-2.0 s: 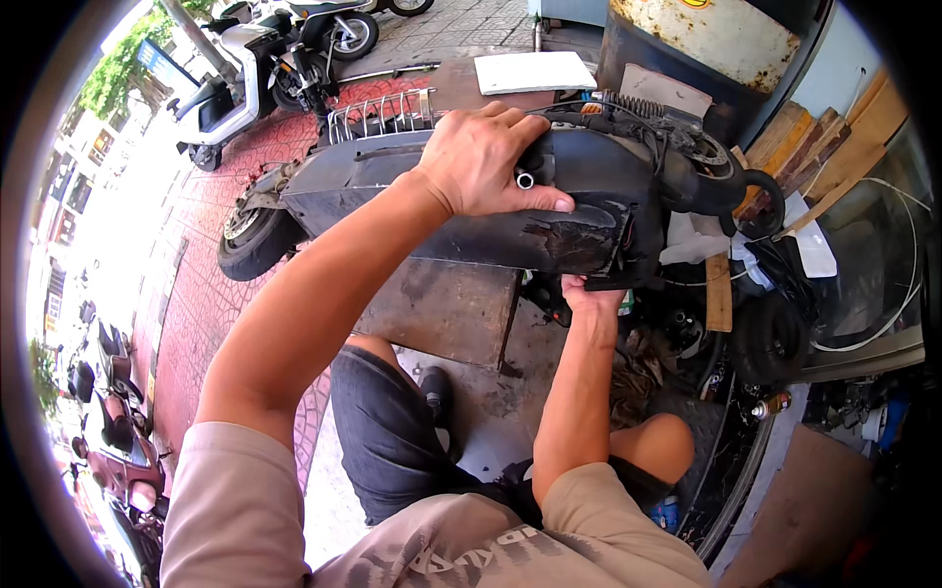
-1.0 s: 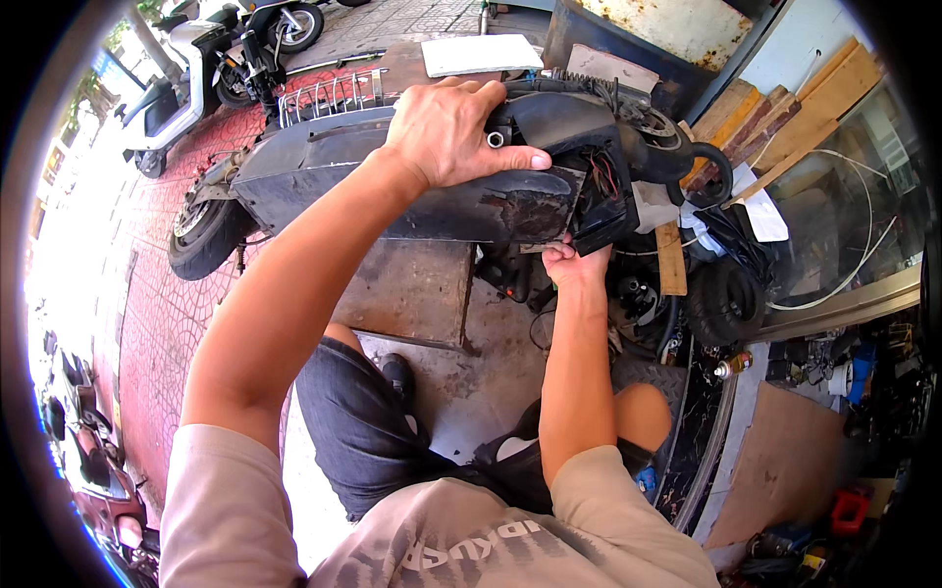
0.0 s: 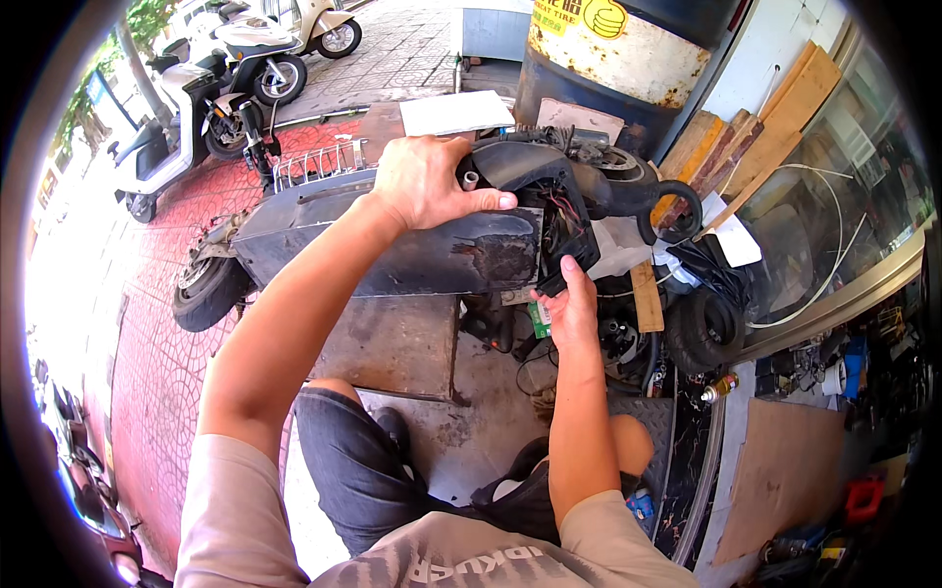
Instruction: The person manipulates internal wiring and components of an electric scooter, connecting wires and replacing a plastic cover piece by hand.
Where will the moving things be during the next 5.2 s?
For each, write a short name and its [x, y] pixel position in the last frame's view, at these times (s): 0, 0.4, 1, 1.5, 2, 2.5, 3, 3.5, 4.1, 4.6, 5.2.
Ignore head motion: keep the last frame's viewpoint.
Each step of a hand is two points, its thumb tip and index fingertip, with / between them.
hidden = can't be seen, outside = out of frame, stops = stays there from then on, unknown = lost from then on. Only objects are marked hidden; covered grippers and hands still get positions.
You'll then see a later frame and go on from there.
black plastic scooter cover: [567, 191] [583, 187] [569, 132] [562, 107] [582, 108] [614, 117] [578, 118] [574, 133] stops
L-shaped metal socket wrench: [469, 179] [485, 150] [486, 138] [487, 131] [487, 139] [477, 137] [485, 127] [481, 116] [455, 98] stops
bundle of red and black wires: [561, 206] [561, 206] [561, 206] [561, 206] [561, 206] [561, 206] [561, 206] [561, 206] [561, 206] [528, 190] [497, 176]
left hand: [516, 205]/[461, 164] [533, 174]/[460, 167] [495, 121]/[469, 154] [493, 148]/[486, 149] [491, 154]/[483, 155] [480, 148]/[480, 155] [487, 142]/[485, 145] [484, 131]/[482, 139] [469, 104]/[459, 132] stops
right hand: [569, 257]/[557, 254] [606, 241]/[578, 243] [602, 226]/[645, 163] [618, 112]/[598, 102] [588, 230]/[588, 221] [566, 209]/[563, 194] [586, 233]/[585, 215] [557, 303]/[569, 297] [502, 264]/[502, 229] [485, 170]/[484, 169] [502, 156]/[507, 159]

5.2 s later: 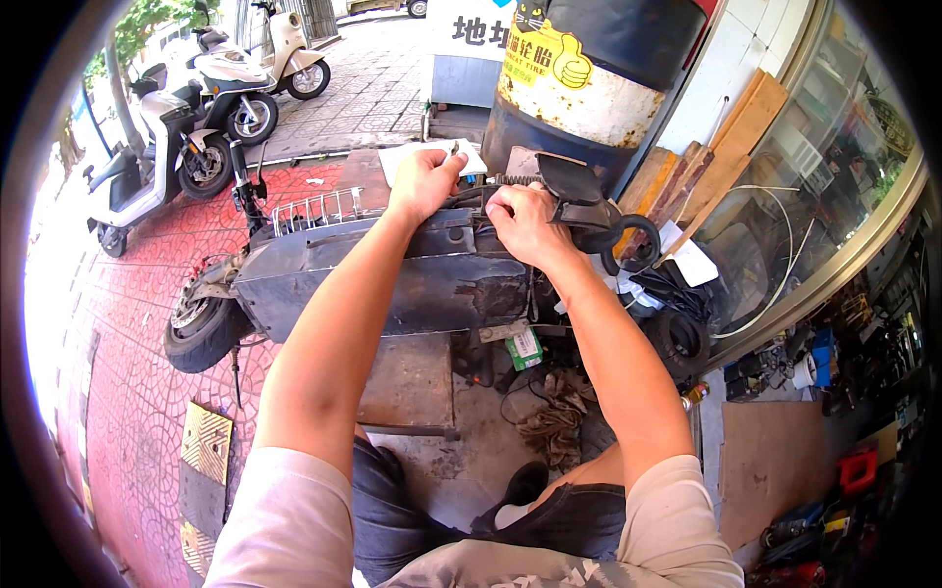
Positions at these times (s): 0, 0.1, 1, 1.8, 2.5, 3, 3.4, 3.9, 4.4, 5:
black plastic scooter cover: [571, 191] [572, 192] [562, 202] [581, 211] [585, 216] [589, 221] [589, 218] [585, 210] [584, 222] [589, 221]
L-shaped metal socket wrench: [453, 150] [456, 151] [456, 153] [456, 154] [454, 154] [477, 173] [475, 173] [483, 181] [486, 190] [482, 179]
left hand: [465, 156]/[455, 183] [466, 157]/[455, 183] [467, 159]/[455, 179] [467, 159]/[453, 181] [465, 159]/[452, 179] [486, 185]/[484, 196] [482, 194]/[492, 192] [489, 208]/[479, 206] [490, 213]/[479, 217] [486, 201]/[483, 211]
right hand: [495, 206]/[497, 208] [497, 206]/[500, 207] [481, 221]/[497, 217] [514, 203]/[516, 195] [506, 200]/[492, 190] [503, 200]/[500, 198] [495, 166]/[509, 182] [498, 153]/[514, 180] [508, 168]/[516, 187] [517, 154]/[517, 181]

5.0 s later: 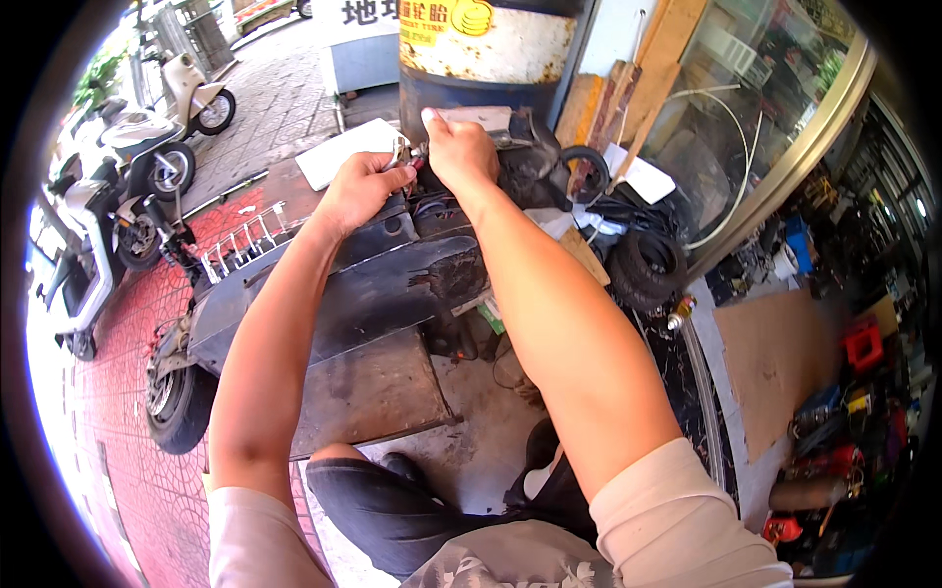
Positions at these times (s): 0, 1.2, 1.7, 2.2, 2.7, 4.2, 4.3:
black plastic scooter cover: [523, 162] [524, 163] [517, 148] [515, 147] [518, 148] [509, 145] [509, 145]
L-shaped metal socket wrench: [397, 153] [431, 221] [388, 235] [352, 248] [351, 282] [266, 185] [275, 202]
bundle of red and black wires: [427, 194] hidden [439, 202] [408, 214] [409, 219] [405, 216] [397, 222]
left hand: [408, 174]/[409, 185] [448, 223]/[464, 218] [410, 231]/[423, 204] [389, 239]/[389, 223] [387, 267]/[384, 246] [291, 189]/[278, 211] [292, 204]/[279, 221]
right hand: [428, 115]/[437, 143] [460, 110]/[450, 141] [469, 99]/[450, 132] [462, 97]/[447, 132] [459, 99]/[447, 131] [411, 253]/[408, 227] [412, 231]/[413, 216]

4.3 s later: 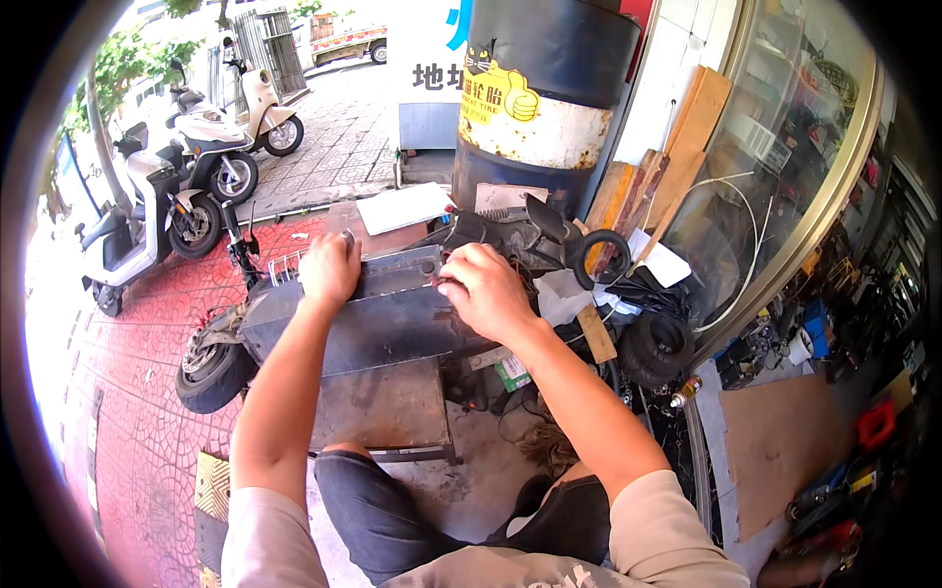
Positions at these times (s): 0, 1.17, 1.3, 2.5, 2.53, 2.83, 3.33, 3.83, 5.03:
L-shaped metal socket wrench: [346, 237] [365, 245] [366, 244] [354, 248] [355, 248] [355, 245] [350, 248] [349, 244] [513, 336]
bundle of red and black wires: [442, 273] [459, 249] [464, 250] [459, 256] [460, 256] [457, 253] [461, 252] [459, 256] [510, 284]
left hand: [360, 241]/[346, 252] [369, 252]/[359, 263] [369, 250]/[360, 260] [362, 250]/[352, 261] [362, 251]/[352, 261] [364, 250]/[351, 262] [361, 252]/[348, 263] [362, 246]/[345, 262] [513, 345]/[527, 295]
right hand: [452, 283]/[454, 271] [450, 250]/[469, 248] [461, 248]/[477, 248] [467, 259]/[459, 252] [468, 259]/[460, 252] [452, 253]/[443, 243] [470, 248]/[473, 245] [455, 251]/[448, 244] [509, 354]/[520, 350]

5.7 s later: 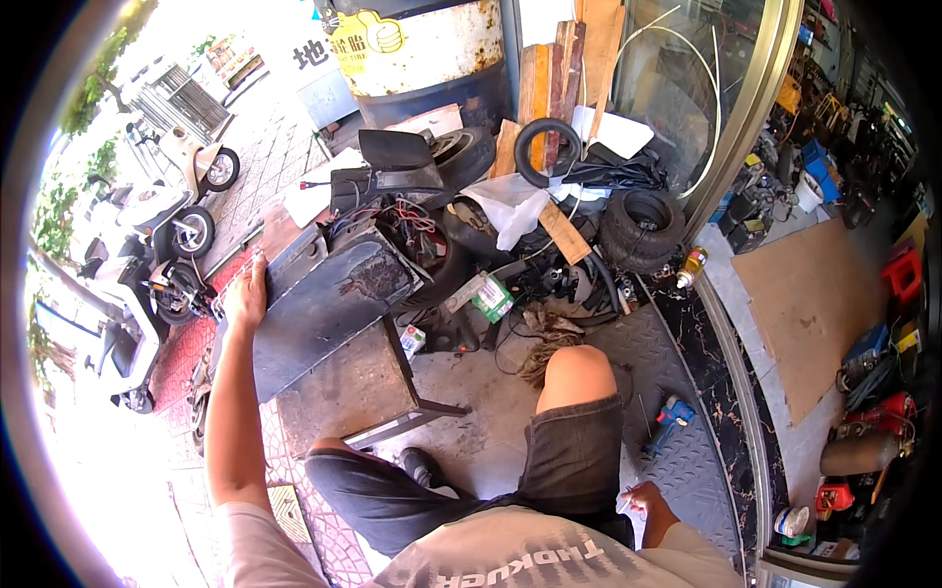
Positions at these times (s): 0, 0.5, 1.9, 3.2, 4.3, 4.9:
bundle of red and black wires: [412, 225] [412, 225] [412, 225] [403, 214] [402, 236] [404, 246]
right hand: [620, 496]/[628, 499] [662, 378]/[663, 384] [443, 231]/[448, 231] [405, 234]/[414, 228] [413, 235]/[406, 236] [408, 245]/[425, 235]

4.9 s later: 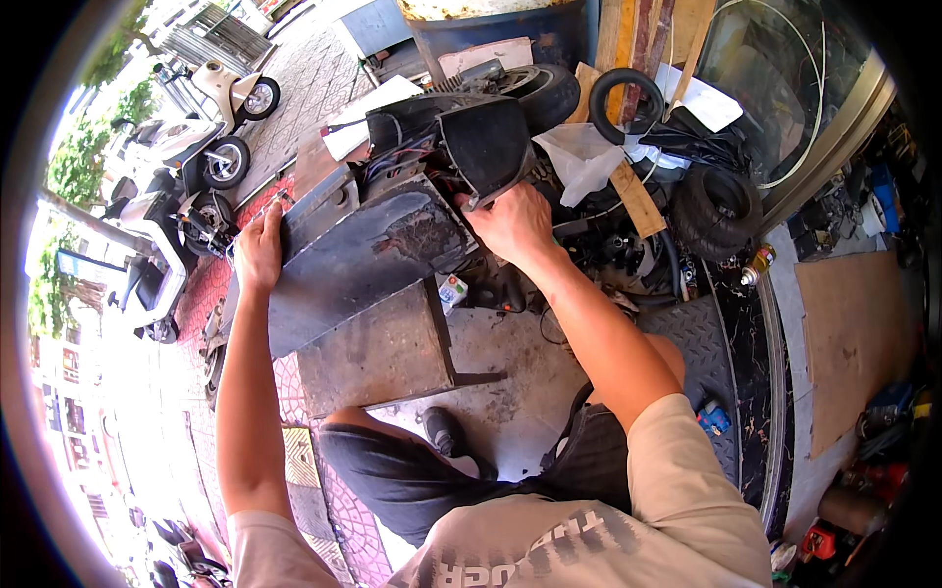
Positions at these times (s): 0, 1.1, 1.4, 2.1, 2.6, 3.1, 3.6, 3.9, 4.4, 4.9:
black plastic scooter cover: [478, 141] [471, 131] [484, 139] [447, 136] [447, 136] [447, 136] [440, 138] [437, 135] [448, 136] [448, 141]
bundle of red and black wires: [459, 198] [472, 192] [461, 190] [447, 210] [443, 210] [439, 206] [446, 198] [457, 197] [476, 201] [468, 209]
left hand: [276, 201]/[275, 229] [269, 203]/[269, 232] [273, 200]/[272, 229] [261, 201]/[258, 229] [262, 202]/[259, 230] [260, 204]/[258, 226] [427, 165]/[432, 136] [433, 152]/[432, 127] [430, 152]/[441, 127] [430, 159]/[436, 127]
right hand: [464, 197]/[485, 187] [485, 171]/[494, 183] [492, 168]/[495, 177] [451, 198]/[442, 200] [434, 190]/[434, 195] [440, 180]/[443, 182] [449, 202]/[445, 192] [467, 223]/[475, 207] [492, 185]/[508, 190] [463, 236]/[463, 253]

